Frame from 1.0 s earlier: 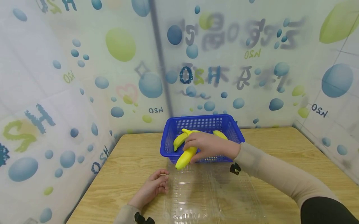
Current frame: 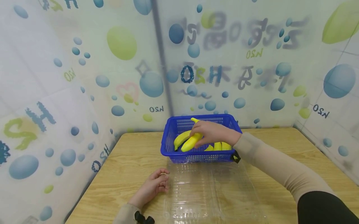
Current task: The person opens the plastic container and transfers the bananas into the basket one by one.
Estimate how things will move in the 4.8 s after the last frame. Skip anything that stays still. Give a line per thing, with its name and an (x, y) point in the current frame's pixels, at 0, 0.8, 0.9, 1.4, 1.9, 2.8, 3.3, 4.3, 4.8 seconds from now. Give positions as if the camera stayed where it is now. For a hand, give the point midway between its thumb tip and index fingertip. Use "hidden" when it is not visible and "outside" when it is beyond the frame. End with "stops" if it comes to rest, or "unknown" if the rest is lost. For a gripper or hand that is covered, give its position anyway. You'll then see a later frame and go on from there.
yellow banana: (196, 137) (197, 132) (197, 132) (198, 132) (198, 132) (200, 131) (200, 134) (205, 143) (204, 144)
right hand: (189, 143) (192, 137) (192, 136) (192, 136) (194, 135) (196, 134) (197, 137) (201, 144) (201, 145)

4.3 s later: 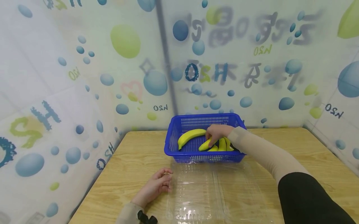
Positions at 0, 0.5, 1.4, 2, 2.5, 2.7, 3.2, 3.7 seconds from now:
right hand: (205, 144) (205, 145) (206, 143) (205, 144) (209, 136) (212, 133) (222, 126) (240, 122)

